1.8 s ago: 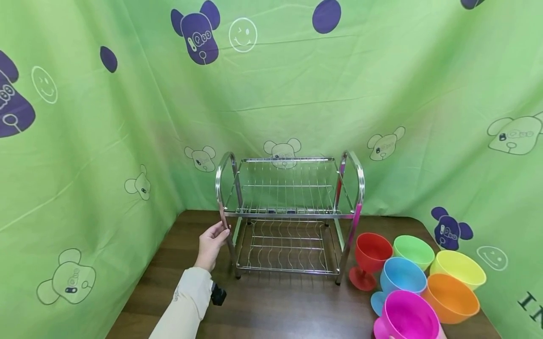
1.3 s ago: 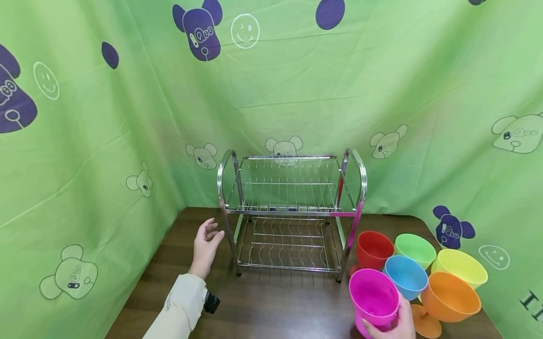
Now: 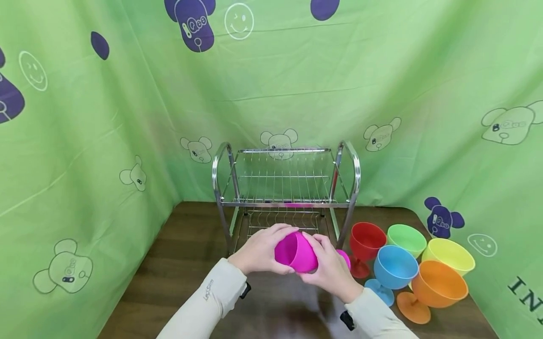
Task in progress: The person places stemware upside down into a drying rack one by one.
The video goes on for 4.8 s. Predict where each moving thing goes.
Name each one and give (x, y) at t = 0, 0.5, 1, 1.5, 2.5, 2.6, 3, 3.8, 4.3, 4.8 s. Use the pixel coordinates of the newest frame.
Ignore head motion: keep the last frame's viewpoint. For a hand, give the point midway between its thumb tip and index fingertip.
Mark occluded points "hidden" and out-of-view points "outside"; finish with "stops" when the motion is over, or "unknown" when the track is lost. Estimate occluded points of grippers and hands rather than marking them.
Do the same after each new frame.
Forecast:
pink plastic goblet: (301, 253) (301, 250) (301, 246) (296, 238) (305, 242) (305, 242) (308, 244) (313, 242) (321, 234) (325, 220)
left hand: (310, 249) (310, 248) (300, 246) (287, 242) (294, 248) (295, 248) (297, 250) (302, 246) (281, 234) (241, 223)
right hand: (315, 255) (314, 251) (317, 248) (329, 252) (330, 246) (329, 245) (329, 243) (333, 239) (340, 232) (344, 218)

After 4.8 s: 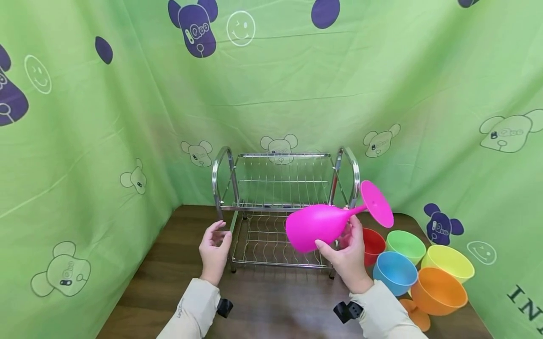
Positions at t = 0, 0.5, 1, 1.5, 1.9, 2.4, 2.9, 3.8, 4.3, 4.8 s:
pink plastic goblet: (324, 224) (329, 212) (329, 187) (325, 177) (321, 177) (317, 174) (314, 172) (316, 181) stops
left hand: (240, 227) (229, 220) (231, 213) (237, 215) stops
right hand: (343, 223) (349, 209) (346, 185) (339, 176) (336, 176) (332, 168) (329, 166) (331, 174) stops

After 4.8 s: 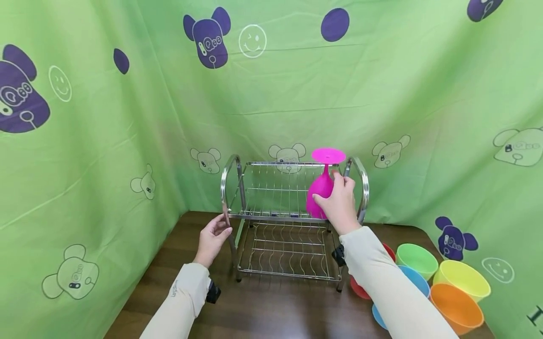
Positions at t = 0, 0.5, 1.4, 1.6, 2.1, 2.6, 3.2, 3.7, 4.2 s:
left hand: (243, 222) (239, 227) (288, 252) (304, 259) (345, 275) (378, 312) (378, 312) (365, 305) (366, 293)
right hand: (338, 183) (322, 207) (376, 279) (395, 289) (448, 307) (491, 315) (461, 309) (469, 312) (471, 317)

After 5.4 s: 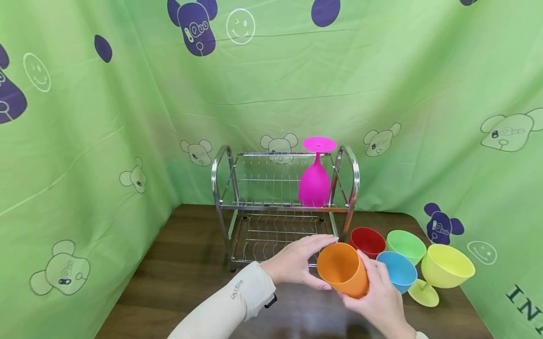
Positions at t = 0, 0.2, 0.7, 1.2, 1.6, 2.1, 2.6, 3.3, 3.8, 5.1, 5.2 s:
orange plastic goblet: (344, 271) (339, 269) (324, 265) (315, 260) (311, 251) (308, 238) (305, 244) (313, 245) (317, 240) (312, 197) (306, 189)
left hand: (347, 264) (346, 266) (335, 264) (322, 260) (305, 255) (297, 246) (298, 249) (305, 250) (310, 248) (233, 212) (228, 210)
right hand: (363, 272) (355, 270) (338, 266) (330, 260) (338, 258) (344, 252) (342, 243) (338, 240) (340, 239) (327, 195) (323, 188)

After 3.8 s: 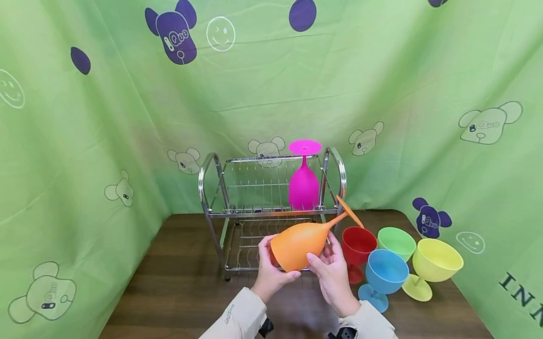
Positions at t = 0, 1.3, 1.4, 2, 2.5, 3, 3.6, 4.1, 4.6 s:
orange plastic goblet: (305, 243) (298, 199) (292, 191) (276, 177) (268, 178) (265, 180) (265, 184) stops
left hand: (302, 251) (222, 219) (217, 218) (217, 216) (228, 219) stops
right hand: (331, 240) (315, 196) (311, 190) (292, 172) (283, 172) (281, 175) (280, 179) stops

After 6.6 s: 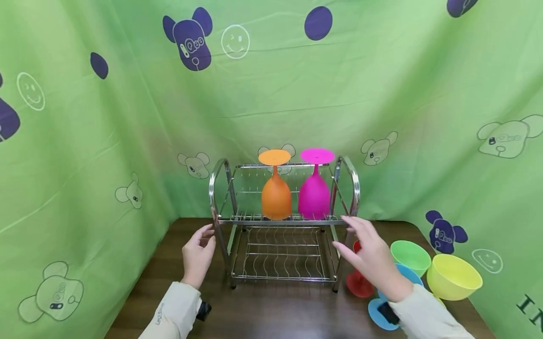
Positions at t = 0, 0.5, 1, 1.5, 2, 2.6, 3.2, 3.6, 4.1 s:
blue plastic goblet: (399, 290) (399, 290) (399, 290) (399, 290) (398, 290) (387, 292) (312, 294) (297, 286) (282, 282)
left hand: (226, 231) (263, 235) (309, 250) (332, 261) (334, 275) (339, 276) (313, 275) (305, 279) (294, 280)
right hand: (351, 231) (382, 274) (428, 292) (433, 289) (415, 290) (403, 293) (336, 291) (319, 282) (298, 276)

